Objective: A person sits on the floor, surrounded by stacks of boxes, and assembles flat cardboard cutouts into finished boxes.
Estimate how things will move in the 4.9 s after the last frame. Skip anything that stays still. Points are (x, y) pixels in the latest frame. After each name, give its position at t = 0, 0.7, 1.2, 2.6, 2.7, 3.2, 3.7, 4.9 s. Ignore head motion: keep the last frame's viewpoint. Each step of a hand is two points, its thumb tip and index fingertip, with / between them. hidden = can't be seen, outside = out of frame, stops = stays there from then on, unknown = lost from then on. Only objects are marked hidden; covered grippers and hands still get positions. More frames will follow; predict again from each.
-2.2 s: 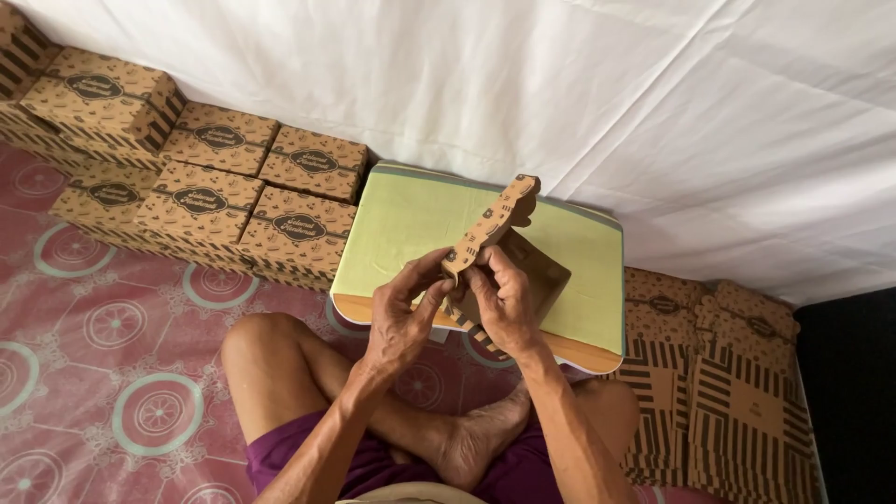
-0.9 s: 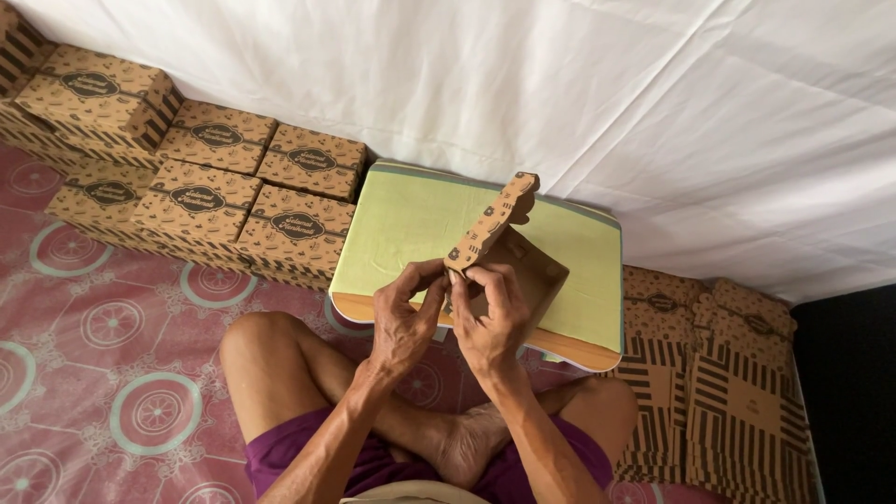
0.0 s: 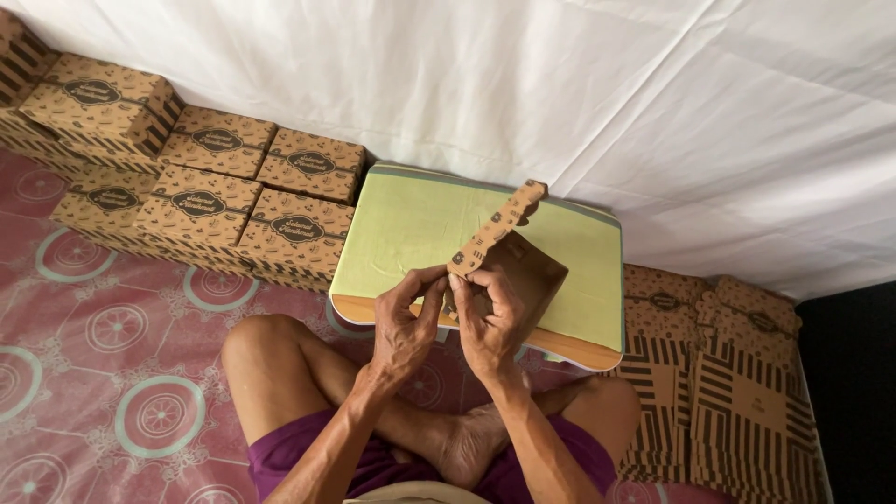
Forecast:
left hand: (442, 281)/(454, 267) (443, 285)/(450, 263) (446, 283)/(453, 251) (443, 285)/(455, 268) (443, 284)/(455, 268) (452, 284)/(466, 268) (459, 281)/(470, 281) (473, 297)/(443, 248)
right hand: (450, 276)/(456, 287) (452, 273)/(458, 285) (453, 277)/(453, 290) (451, 277)/(461, 294) (453, 276)/(461, 291) (452, 286)/(451, 295) (456, 286)/(453, 291) (528, 284)/(536, 263)

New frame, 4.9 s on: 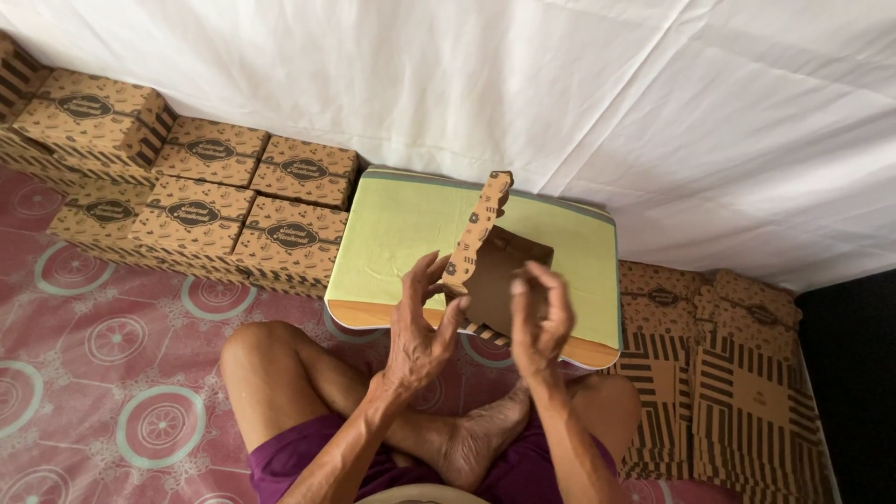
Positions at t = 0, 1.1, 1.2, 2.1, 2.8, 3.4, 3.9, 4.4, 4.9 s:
patterned brown cardboard box: (496, 266) (470, 255) (457, 256) (447, 251) (436, 245) stops
left hand: (466, 296)/(435, 249) (410, 225)/(418, 218) (411, 208)/(422, 202) (395, 217)/(377, 185) (511, 245)/(509, 243) (502, 244)/(500, 245) (507, 251)/(505, 250) stops
right hand: (522, 282)/(530, 261) (523, 299)/(523, 302) (494, 314)/(491, 321) (519, 240)/(526, 239) (512, 245)/(513, 247) (521, 245)/(521, 246) (525, 249)/(524, 250) (527, 246)/(527, 247) (523, 251)/(521, 253)

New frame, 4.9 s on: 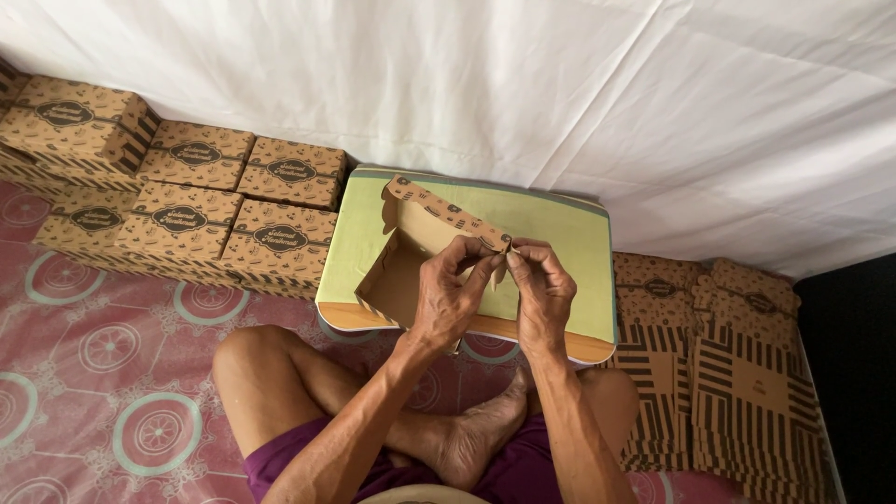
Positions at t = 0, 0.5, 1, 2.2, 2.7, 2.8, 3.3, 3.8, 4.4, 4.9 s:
patterned brown cardboard box: (426, 259) (426, 258) (426, 256) (467, 279) (471, 286) (470, 289) (468, 288) (468, 282) stops
left hand: (500, 258)/(497, 259) (497, 255)/(496, 257) (494, 251)/(494, 257) (391, 238)/(387, 229) (410, 258)/(415, 225) (408, 257)/(409, 220) (404, 259)/(405, 216) (407, 246)/(412, 213) stops
right hand: (514, 255)/(513, 257) (507, 258)/(510, 258) (509, 278)/(509, 255) (543, 220)/(540, 228) (539, 233)/(529, 228) (540, 238)/(534, 233) (540, 245)/(532, 237) (542, 245)/(535, 235) (540, 246)/(536, 252) (546, 247)/(538, 246)

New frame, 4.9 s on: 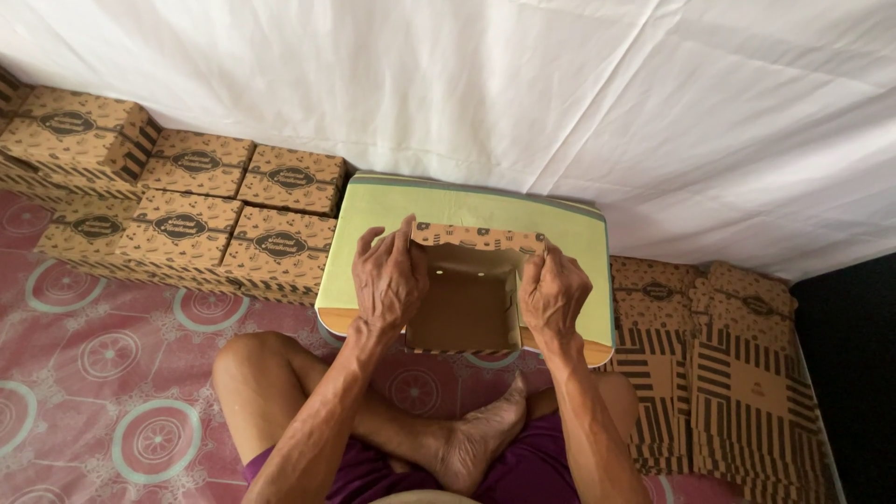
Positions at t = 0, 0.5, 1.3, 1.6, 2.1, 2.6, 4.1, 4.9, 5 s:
patterned brown cardboard box: (468, 283) (468, 282) (465, 280) (464, 280) (464, 281) (464, 284) (465, 323) (467, 313) (466, 313)
left hand: (411, 245)/(414, 221) (415, 241)/(417, 220) (412, 238)/(416, 212) (412, 239)/(415, 215) (410, 239)/(415, 212) (409, 242)/(419, 216) (397, 355)/(420, 316) (408, 362)/(431, 321) (420, 366)/(433, 321)
right hand: (544, 251)/(536, 251) (544, 250)/(540, 251) (538, 247)/(535, 245) (544, 250)/(537, 254) (542, 251)/(536, 255) (545, 257)/(539, 256) (521, 371)/(514, 330) (510, 355)/(512, 321) (511, 355)/(511, 320)

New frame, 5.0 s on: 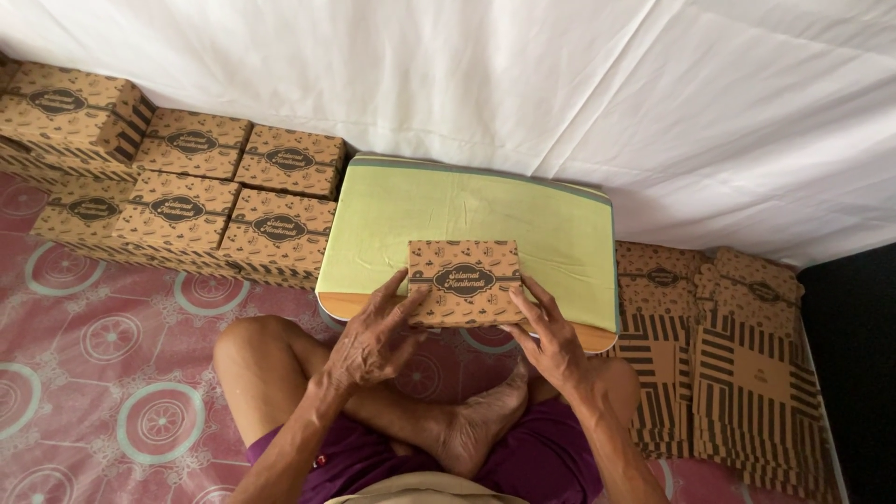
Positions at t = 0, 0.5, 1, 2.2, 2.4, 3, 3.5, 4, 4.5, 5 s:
patterned brown cardboard box: (463, 284) (467, 278) (468, 272) (471, 272) (472, 271) (472, 276) (471, 270) (468, 265) stops
left hand: (417, 336)/(430, 292) (452, 328)/(448, 266) (438, 303)/(437, 255) (436, 297)/(441, 253) (437, 295)/(442, 252) (438, 303)/(443, 259) (442, 300)/(451, 267) (448, 303)/(471, 291) (418, 299)/(435, 284) (450, 304)/(469, 292)
right hand: (508, 326)/(508, 291) (500, 322)/(508, 288) (524, 274)/(509, 247) (524, 279)/(509, 253) (524, 278)/(510, 254) (528, 284)/(511, 260) (511, 299)/(499, 271) (475, 302)/(465, 292) (514, 306)/(501, 301) (502, 301)/(496, 296)

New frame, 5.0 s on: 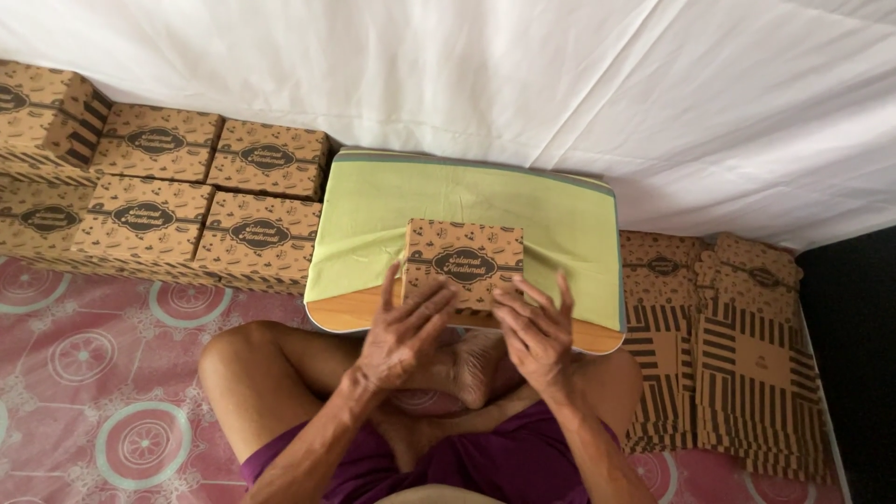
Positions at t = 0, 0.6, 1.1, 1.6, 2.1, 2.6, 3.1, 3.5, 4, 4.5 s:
left hand: (442, 315)/(461, 302) (450, 322)/(465, 304) (402, 311)/(416, 298) (418, 262)/(409, 237) (425, 227)/(410, 207) (421, 219)/(429, 227) (468, 225)/(457, 235) (469, 225)/(461, 230) (430, 229)/(431, 232) (466, 231)/(457, 235)
right hand: (497, 308)/(491, 304) (486, 309)/(478, 307) (517, 312)/(509, 307) (517, 256)/(525, 226) (507, 234)/(508, 214) (503, 229)/(491, 227) (481, 226)/(473, 232) (480, 224)/(473, 232) (483, 229)/(480, 235) (492, 220)/(484, 235)

